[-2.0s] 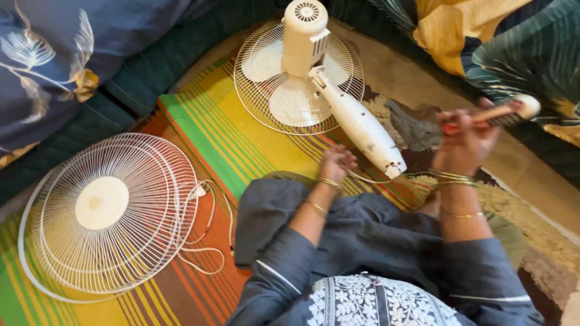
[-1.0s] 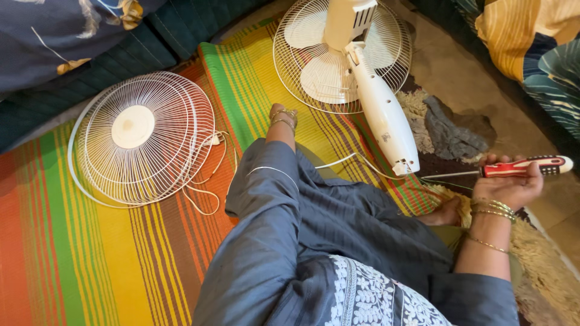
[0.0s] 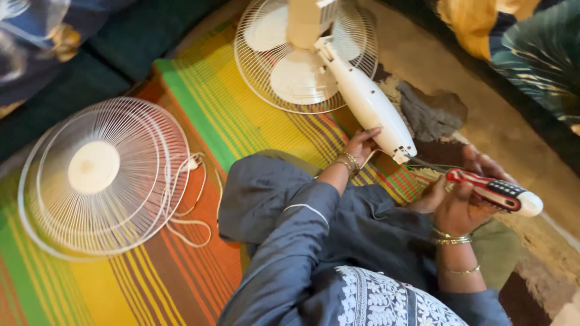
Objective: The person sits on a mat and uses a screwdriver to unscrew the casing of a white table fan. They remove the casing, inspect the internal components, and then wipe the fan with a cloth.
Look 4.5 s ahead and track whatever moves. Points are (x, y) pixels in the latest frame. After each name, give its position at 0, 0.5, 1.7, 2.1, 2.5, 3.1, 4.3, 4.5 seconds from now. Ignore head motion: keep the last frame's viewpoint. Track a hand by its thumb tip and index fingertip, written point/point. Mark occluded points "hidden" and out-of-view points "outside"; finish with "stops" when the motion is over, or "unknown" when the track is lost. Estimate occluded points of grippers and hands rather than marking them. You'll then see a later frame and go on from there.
red and white screwdriver: (476, 184) (434, 202) (413, 164) (405, 160) (406, 153) (412, 160) stops
white table fan: (330, 56) (323, 46) (319, 43) (317, 44) (317, 46) (321, 48) (329, 50) (330, 51)
left hand: (376, 130)/(380, 127) (386, 125)/(388, 122) (388, 129)/(390, 125) (389, 128)/(390, 126) (388, 130)/(386, 126) (389, 133)/(387, 131) stops
right hand: (464, 186)/(502, 173) (420, 198)/(445, 189) (405, 170)/(421, 154) (399, 168)/(418, 150) (416, 178)/(399, 148) (430, 177)/(420, 155) (406, 191)/(414, 149) (411, 179)/(426, 169)

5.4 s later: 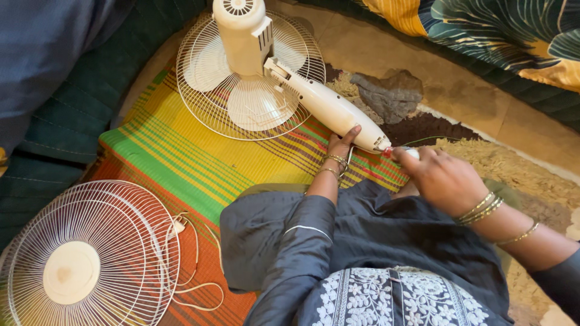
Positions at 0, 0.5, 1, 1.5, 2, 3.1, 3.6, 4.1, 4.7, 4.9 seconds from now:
red and white screwdriver: (395, 153) (394, 157) (394, 156) (399, 158) (393, 157) (396, 163) (402, 163) (403, 161) (400, 155) (397, 154)
right hand: (409, 171)/(395, 149) (395, 191)/(382, 163) (402, 175)/(405, 160) (397, 174)/(420, 148) (406, 189)/(396, 173) (407, 186)/(397, 169) (399, 176)/(415, 161) (395, 177)/(417, 155) (397, 174)/(414, 149) (399, 174)/(407, 154)

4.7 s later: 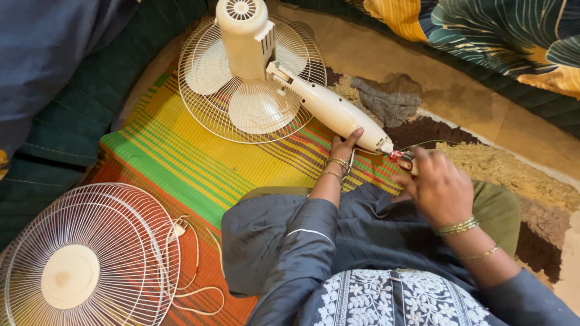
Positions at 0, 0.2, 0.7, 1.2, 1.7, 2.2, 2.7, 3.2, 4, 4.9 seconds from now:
red and white screwdriver: (400, 158) (397, 158) (403, 151) (417, 160) (411, 160) (413, 155) (413, 160) (410, 158) (405, 152) (407, 150)
left hand: (361, 131)/(351, 128) (361, 130)/(350, 128) (375, 150)/(370, 121) (405, 168)/(409, 149) (412, 162)/(410, 146) (409, 164)/(416, 144) (400, 160)/(418, 143) (400, 162)/(414, 147) (390, 154)/(407, 140) (384, 150)/(381, 144)
right hand: (396, 177)/(413, 153) (398, 177)/(406, 158) (411, 169)/(411, 174) (410, 174)/(435, 154) (400, 170)/(424, 149) (412, 170)/(424, 151) (409, 172)/(427, 165) (405, 173)/(421, 167) (406, 177)/(410, 166) (406, 178)/(408, 172)

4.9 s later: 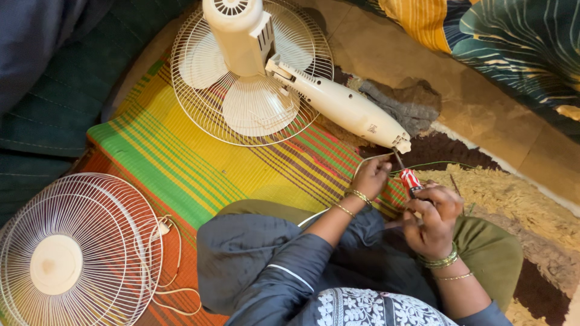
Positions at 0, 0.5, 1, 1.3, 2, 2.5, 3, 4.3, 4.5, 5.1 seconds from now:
red and white screwdriver: (411, 180) (417, 182) (423, 179) (418, 180) (414, 186) (415, 180) (415, 184) (380, 207) (374, 214) (374, 214)
white power cord: (179, 241) (179, 241) (179, 241) (179, 241) (179, 241) (179, 241) (179, 241) (179, 241) (312, 212) (360, 178)
left hand: (390, 166)/(389, 158) (407, 169)/(424, 171) (406, 174)/(421, 174) (411, 176)/(428, 176) (405, 176)/(427, 183) (403, 173)/(424, 171) (410, 185)/(435, 183) (395, 233)/(389, 214) (385, 185)/(392, 161) (378, 132)/(394, 107)
right hand: (406, 211)/(408, 206) (409, 202)/(427, 200) (417, 202)/(449, 201) (412, 209)/(421, 200) (415, 218)/(421, 212) (414, 203)/(436, 202) (416, 215)/(420, 221) (392, 141)/(403, 133) (392, 140)/(397, 133) (399, 140)/(403, 129)

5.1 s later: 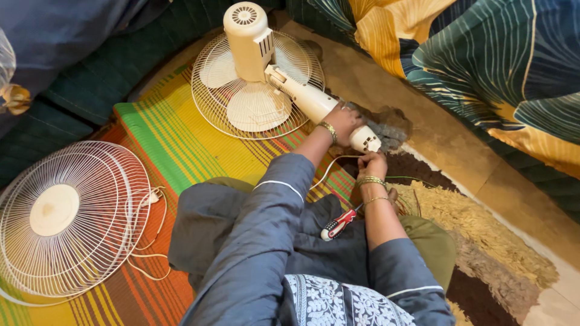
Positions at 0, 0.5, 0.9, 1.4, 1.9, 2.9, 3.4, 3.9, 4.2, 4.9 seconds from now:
white power cord: (324, 176) (324, 171) (321, 161) (321, 155) (324, 169) (322, 149) (323, 147) (321, 149) (323, 150) (317, 153)
left hand: (347, 142)/(363, 123) (350, 139)/(366, 116) (351, 135)/(364, 112) (352, 132)/(364, 110) (350, 134)/(366, 110) (354, 129)/(370, 104) (351, 133)/(366, 110) stops
right hand: (367, 155)/(372, 146) (364, 147)/(377, 142) (378, 145)/(380, 144) (378, 145)/(380, 145) (389, 146)/(391, 145) (350, 142)/(352, 142) (354, 142)/(354, 143) (354, 142)/(352, 142) (357, 142)/(354, 144) (358, 140)/(359, 141)

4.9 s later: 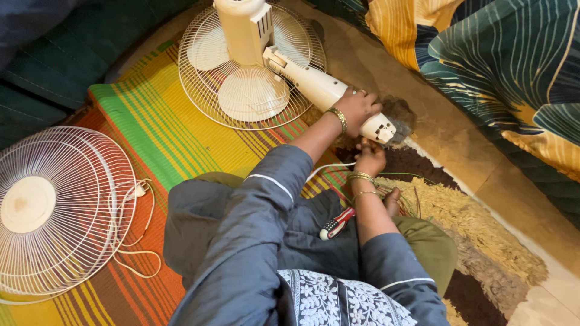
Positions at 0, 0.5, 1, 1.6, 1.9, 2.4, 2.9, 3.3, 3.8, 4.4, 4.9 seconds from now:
white table fan: (276, 62) (277, 62) (276, 64) (275, 64) (272, 73) (272, 79) (271, 88) stops
white power cord: (326, 166) (335, 160) (345, 155) (340, 160) (268, 189) stops
left hand: (357, 132)/(377, 109) (357, 138)/(376, 112) (361, 135)/(377, 114) (348, 147)/(367, 127) (334, 158)/(350, 144) (321, 168)/(337, 151) (271, 153)/(270, 135) (224, 152)/(215, 150) (223, 146)/(223, 144) (339, 205)/(338, 199) (327, 180)/(319, 175)
right hand: (365, 139)/(365, 140) (363, 141)/(366, 140) (360, 152)/(376, 146) (357, 156)/(379, 142) (340, 172)/(361, 156) (337, 189)/(337, 176) (354, 195)/(366, 176) (368, 184)/(380, 172) (366, 182)/(382, 172) (344, 205)/(341, 197) (365, 187)/(365, 184)

